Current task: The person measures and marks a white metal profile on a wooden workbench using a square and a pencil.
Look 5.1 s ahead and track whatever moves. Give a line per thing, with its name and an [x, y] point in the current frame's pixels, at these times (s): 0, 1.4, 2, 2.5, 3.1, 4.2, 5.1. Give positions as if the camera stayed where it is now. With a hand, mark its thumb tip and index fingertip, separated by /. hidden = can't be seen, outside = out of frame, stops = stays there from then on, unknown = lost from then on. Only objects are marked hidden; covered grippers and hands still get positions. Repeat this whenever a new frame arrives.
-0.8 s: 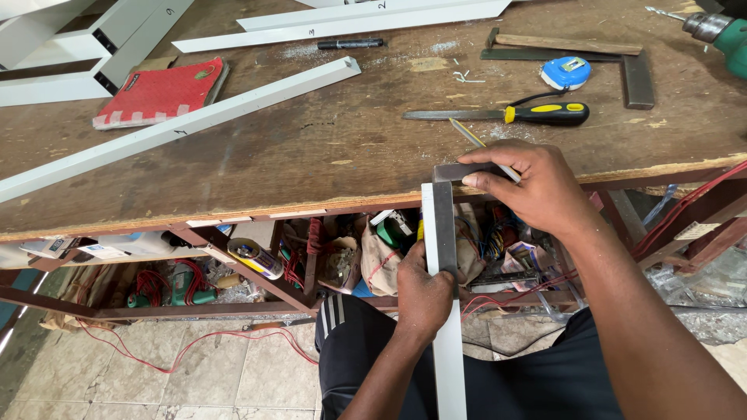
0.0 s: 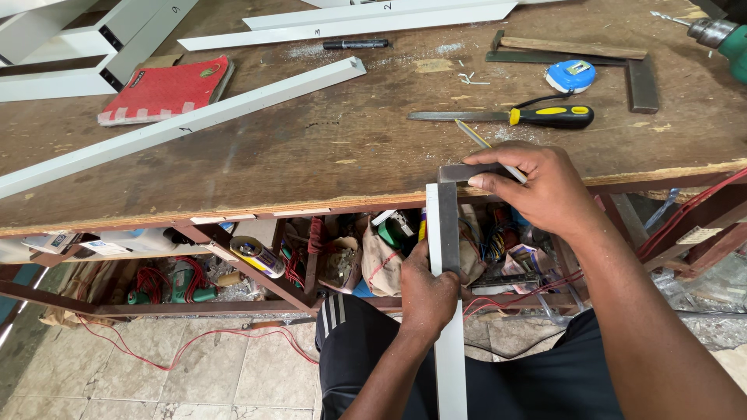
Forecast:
yellow pencil: [487, 149] [463, 254] [443, 225] [440, 243] [433, 214] [432, 198] [467, 138]
left hand: [451, 278]/[448, 242] [456, 267]/[453, 252] [459, 257]/[448, 250] [456, 265]/[448, 253] [456, 255]/[449, 255] [452, 263]/[447, 256] [446, 277]/[454, 255]
right hand: [477, 183]/[470, 158] [452, 257]/[448, 222] [440, 254]/[437, 221] [440, 278]/[439, 245] [440, 258]/[436, 224] [440, 243]/[436, 212] [466, 189]/[458, 159]

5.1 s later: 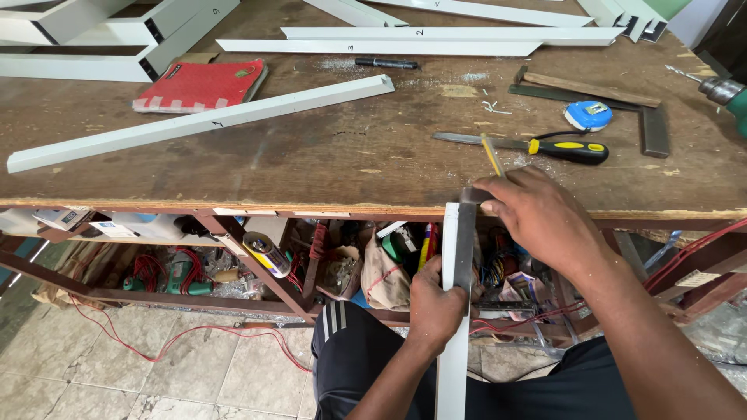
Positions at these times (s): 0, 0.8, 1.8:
dark metal try square: [467, 219] [533, 273] [460, 231]
yellow pencil: [495, 161] [590, 288] [525, 252]
left hand: [460, 292]/[469, 272] [434, 290]/[468, 275] [458, 307]/[424, 253]
right hand: [489, 209]/[483, 180] [574, 302]/[569, 280] [488, 251]/[495, 241]

